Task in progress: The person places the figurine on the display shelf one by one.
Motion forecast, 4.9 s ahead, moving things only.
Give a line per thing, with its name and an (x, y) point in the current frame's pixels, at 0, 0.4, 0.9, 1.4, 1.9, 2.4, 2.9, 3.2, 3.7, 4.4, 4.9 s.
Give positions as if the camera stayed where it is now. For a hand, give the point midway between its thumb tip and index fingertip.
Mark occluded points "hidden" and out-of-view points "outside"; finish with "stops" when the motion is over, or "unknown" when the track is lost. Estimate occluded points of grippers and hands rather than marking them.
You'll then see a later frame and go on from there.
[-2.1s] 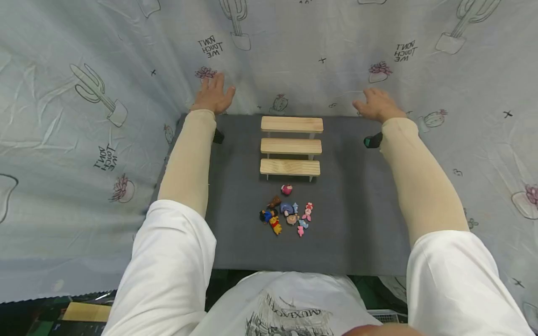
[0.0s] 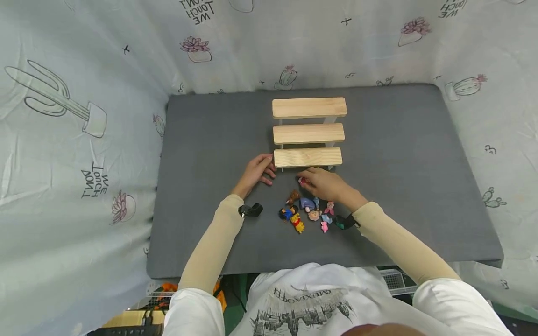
dark pink bear figurine: (302, 181) (302, 184) (310, 186) (310, 184) (311, 188) (313, 187) (319, 177) (322, 171) (325, 165) (327, 160) (331, 155)
left hand: (271, 156) (272, 158) (273, 160) (274, 161) stops
right hand: (297, 180) (301, 183) (304, 189) (303, 185) (309, 187) (313, 184) (320, 175) (322, 170) (325, 161) (329, 158) (334, 152)

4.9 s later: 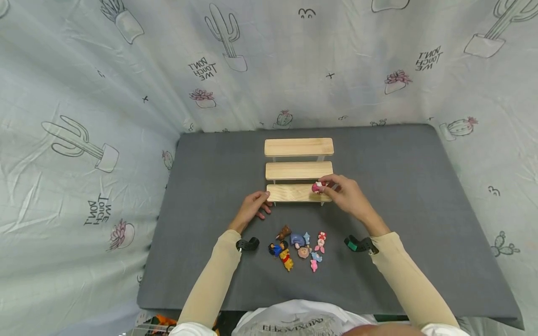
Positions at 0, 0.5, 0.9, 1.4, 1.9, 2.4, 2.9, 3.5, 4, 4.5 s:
right hand: (319, 185) (320, 183) (321, 184) (322, 185) (322, 186) (322, 186) (323, 187) (322, 187) (324, 184) (338, 186)

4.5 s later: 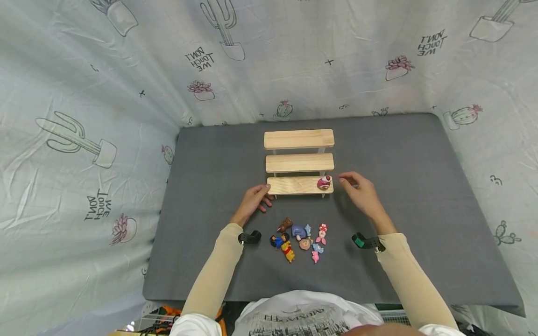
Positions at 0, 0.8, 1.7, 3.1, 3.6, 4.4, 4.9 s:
right hand: (339, 178) (327, 194) (300, 210) (298, 233) (296, 234) stops

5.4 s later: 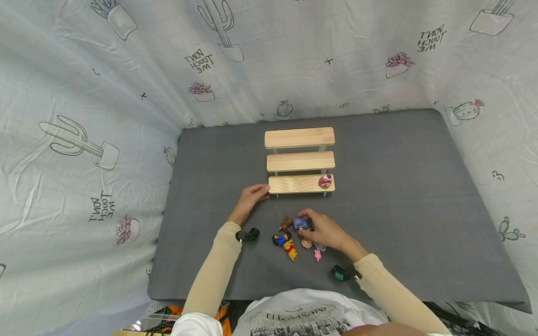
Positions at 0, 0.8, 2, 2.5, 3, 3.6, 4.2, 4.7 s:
blue-purple donkey figurine: (302, 223) (300, 219) (302, 217) (302, 216) (302, 215) (300, 217) (300, 216) (298, 211)
right hand: (296, 226) (298, 219) (301, 219) (300, 216) (300, 215) (296, 215) stops

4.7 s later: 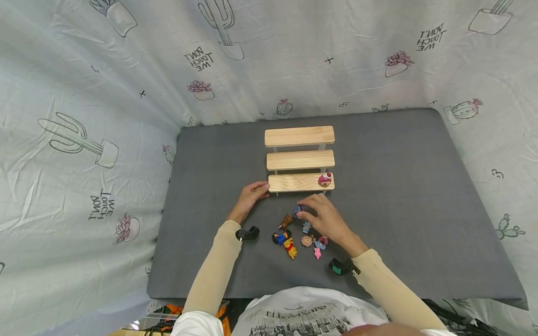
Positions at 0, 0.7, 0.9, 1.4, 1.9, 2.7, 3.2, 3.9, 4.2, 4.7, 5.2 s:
blue-purple donkey figurine: (298, 210) (301, 193) (304, 187) (308, 179) (307, 178) (305, 180) stops
right hand: (296, 211) (300, 194) (303, 187) (307, 179) stops

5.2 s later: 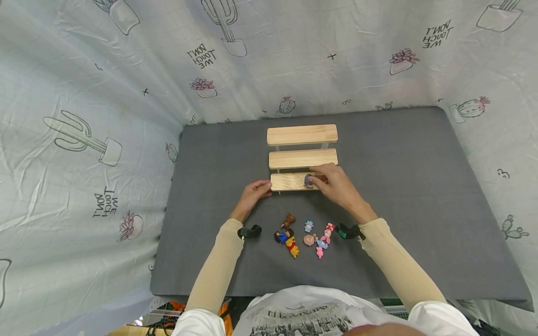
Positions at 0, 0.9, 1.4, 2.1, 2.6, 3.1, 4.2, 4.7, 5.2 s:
brown figurine: (288, 220) (288, 220) (288, 220) (288, 220) (285, 223) (285, 224) (290, 219) (291, 212) (291, 209)
right hand: (307, 175) (293, 191) (282, 207) (280, 217) (279, 224) (281, 227) (283, 222) (282, 216) (282, 212)

